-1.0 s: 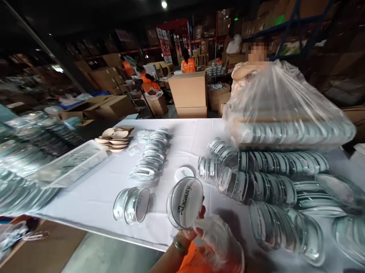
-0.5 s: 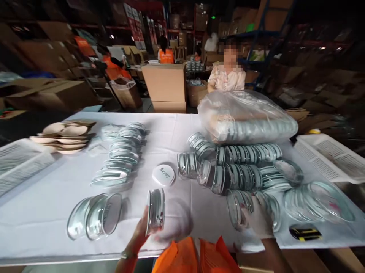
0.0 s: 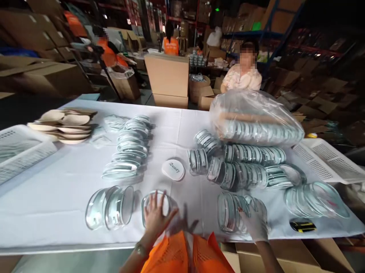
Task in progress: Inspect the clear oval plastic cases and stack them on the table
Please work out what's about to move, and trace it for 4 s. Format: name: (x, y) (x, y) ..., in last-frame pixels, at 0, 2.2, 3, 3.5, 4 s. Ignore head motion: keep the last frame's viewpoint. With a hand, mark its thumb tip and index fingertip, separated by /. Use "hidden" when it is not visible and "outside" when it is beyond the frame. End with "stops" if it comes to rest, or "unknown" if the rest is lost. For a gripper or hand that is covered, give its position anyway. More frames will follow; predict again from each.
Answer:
clear oval plastic case with teal trim: (156, 206) (118, 209) stops
clear oval plastic case with teal trim: (226, 211) (186, 203) (169, 202) (166, 194) (133, 203)
clear oval plastic case with teal trim: (242, 212) (198, 203) (184, 206) (187, 205) (193, 202)
left hand: (168, 208)/(161, 194) (100, 211)/(92, 197) (171, 207)/(169, 189) (158, 199)/(152, 190) (138, 211)/(147, 212)

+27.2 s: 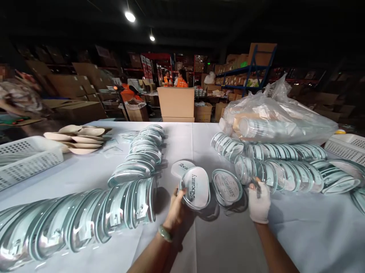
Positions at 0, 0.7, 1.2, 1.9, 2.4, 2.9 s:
clear oval plastic case with teal trim: (196, 188) (207, 193) (205, 194) (210, 189) (185, 193) (157, 198)
left hand: (186, 186)/(186, 182) (187, 194)/(195, 184) (198, 200)/(197, 184) (215, 217)/(200, 181) (226, 255)/(241, 241) (171, 195)/(168, 180)
right hand: (248, 186)/(248, 180) (204, 217)/(218, 195) (198, 197)/(194, 182) (213, 191)/(216, 175) unknown

